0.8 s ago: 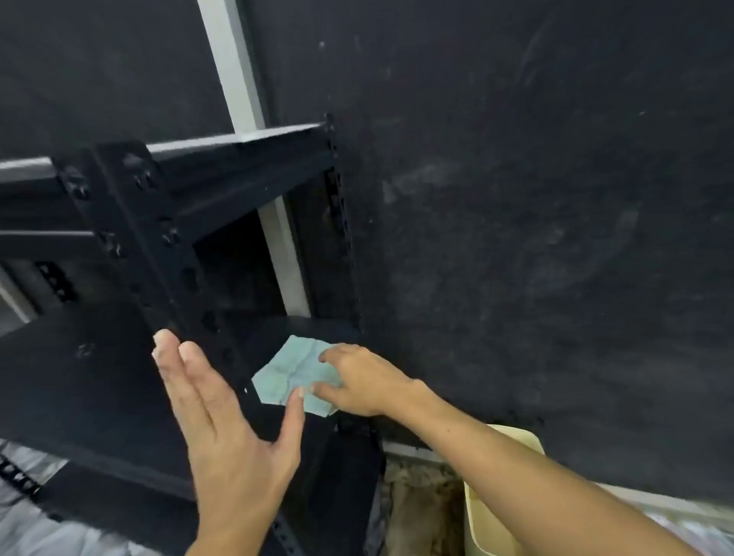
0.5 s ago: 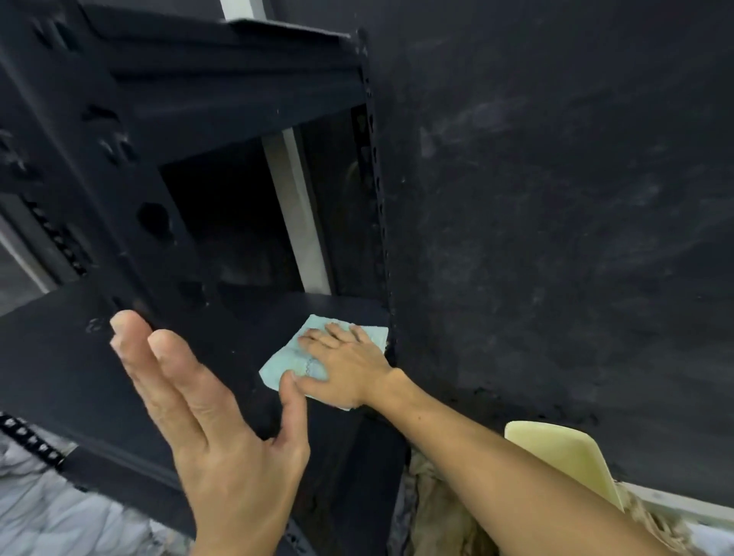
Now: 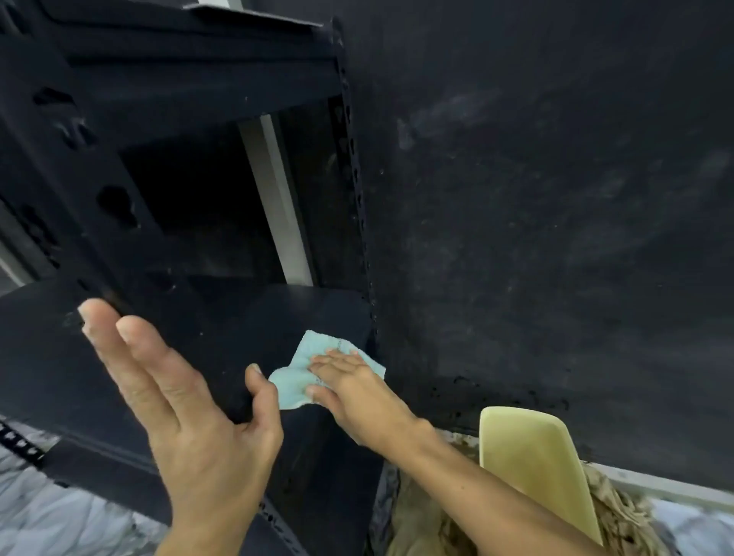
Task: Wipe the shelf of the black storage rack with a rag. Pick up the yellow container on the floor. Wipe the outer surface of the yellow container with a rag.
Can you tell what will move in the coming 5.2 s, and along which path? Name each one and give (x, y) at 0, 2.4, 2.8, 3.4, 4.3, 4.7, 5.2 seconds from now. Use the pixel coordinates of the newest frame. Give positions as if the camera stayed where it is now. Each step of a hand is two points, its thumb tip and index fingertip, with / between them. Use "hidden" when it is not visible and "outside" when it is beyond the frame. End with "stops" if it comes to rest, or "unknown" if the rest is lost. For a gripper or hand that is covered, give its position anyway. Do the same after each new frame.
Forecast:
light blue rag: (321, 368) (513, 481) (557, 502) (558, 500) (533, 486) (582, 493) (578, 496)
yellow plastic container: (534, 472) (539, 511) (538, 511) (537, 511) (580, 513) (547, 510) (538, 515)
left hand: (248, 359)/(112, 322) outside/(543, 517) unknown
right hand: (311, 383)/(309, 356) (507, 479)/(498, 447) (561, 484)/(560, 467) (546, 496)/(543, 469) (530, 473)/(509, 453) (589, 486)/(590, 466) (586, 491)/(585, 468)

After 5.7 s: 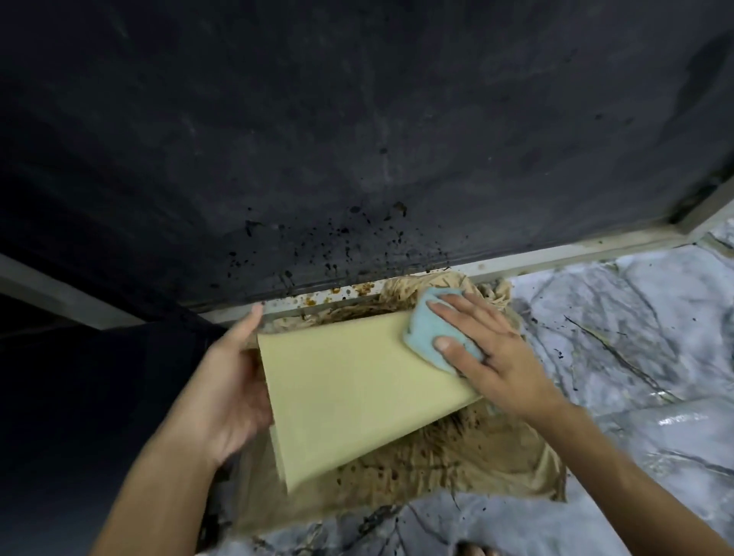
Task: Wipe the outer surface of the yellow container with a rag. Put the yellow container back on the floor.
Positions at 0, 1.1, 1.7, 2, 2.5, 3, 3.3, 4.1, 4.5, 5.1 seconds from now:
light blue rag: (439, 329) (433, 340) (443, 351) (417, 388) (437, 342) (354, 309) (412, 313) (303, 335) (433, 298) (473, 303)
yellow plastic container: (359, 390) (366, 401) (372, 405) (370, 391) (357, 375) (353, 347) (343, 349) (354, 354) (338, 353) (338, 329)
left hand: (276, 309)/(312, 335) (334, 441)/(341, 389) (350, 385)/(351, 369) (346, 338)/(353, 315) (350, 421)/(353, 379) (332, 350)/(336, 334) (313, 354)/(316, 339) (332, 393)/(326, 353) (309, 351)/(308, 327) (353, 401)/(405, 383)
right hand: (444, 340)/(435, 303) (428, 336)/(435, 307) (447, 342)/(448, 314) (417, 411)/(408, 364) (441, 355)/(445, 311) (344, 296)/(334, 266) (396, 302)/(401, 270) (287, 344)/(268, 306) (439, 287)/(440, 269) (495, 297)/(479, 273)

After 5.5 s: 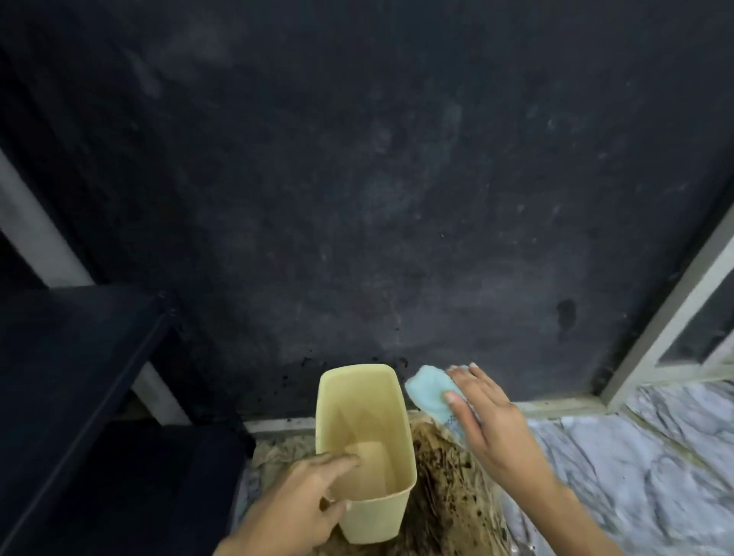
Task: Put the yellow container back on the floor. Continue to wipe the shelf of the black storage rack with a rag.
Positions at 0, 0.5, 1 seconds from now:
light blue rag: (436, 395) (296, 388) (20, 366)
yellow plastic container: (366, 449) (290, 463) (290, 463)
right hand: (448, 396)/(443, 372) (303, 390)/(311, 365) outside/(1, 362)

